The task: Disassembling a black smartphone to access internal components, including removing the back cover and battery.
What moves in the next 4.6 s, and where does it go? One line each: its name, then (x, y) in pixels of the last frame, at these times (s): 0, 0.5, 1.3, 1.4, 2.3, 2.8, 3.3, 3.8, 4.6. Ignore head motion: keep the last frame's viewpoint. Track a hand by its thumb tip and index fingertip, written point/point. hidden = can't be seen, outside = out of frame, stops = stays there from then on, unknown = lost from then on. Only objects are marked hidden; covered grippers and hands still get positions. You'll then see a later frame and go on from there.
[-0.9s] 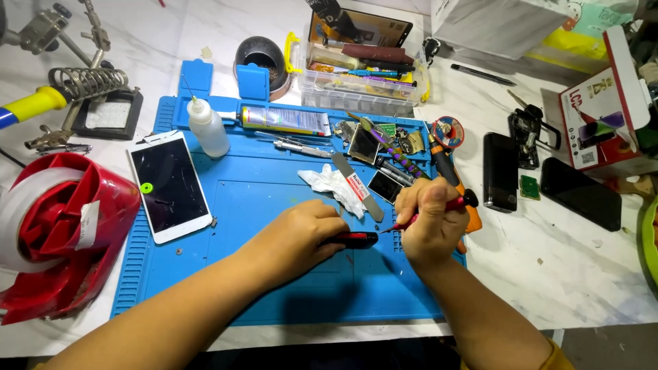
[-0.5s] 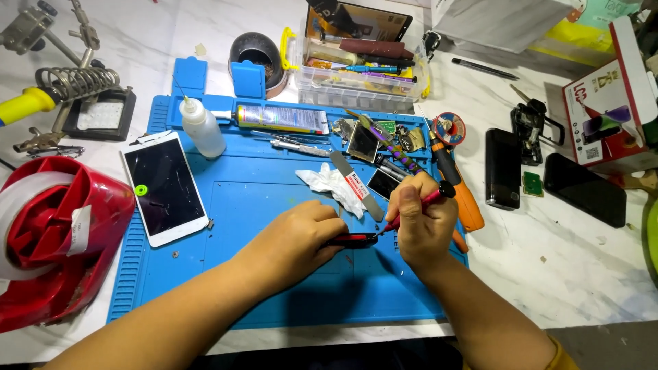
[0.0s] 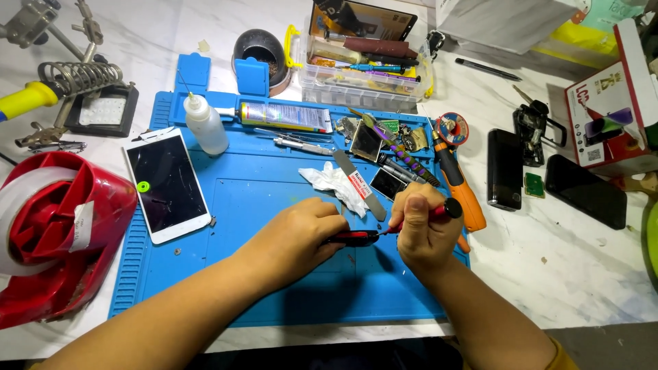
black phone with red trim: (349, 237) (349, 234) (349, 238) (348, 239) (349, 236) (349, 238) (353, 242) (350, 221) (347, 208)
red precision screwdriver with black cap: (428, 215) (422, 221) (409, 194) (409, 195) (411, 192) (403, 191) (409, 201) (435, 247) (442, 251)
left hand: (339, 242)/(346, 231) (339, 241)/(344, 231) (340, 241)/(343, 233) (341, 242)/(344, 234) (342, 239)/(342, 232) (341, 241)/(344, 233) (339, 241)/(346, 235) (335, 230)/(350, 209) (350, 227)/(363, 183)
right hand: (415, 194)/(400, 220) (404, 200)/(394, 223) (408, 164)/(393, 206) (405, 162)/(392, 205) (413, 160)/(395, 198) (402, 154)/(392, 194) (409, 165)/(396, 208) (423, 244)/(409, 239) (460, 273)/(426, 240)

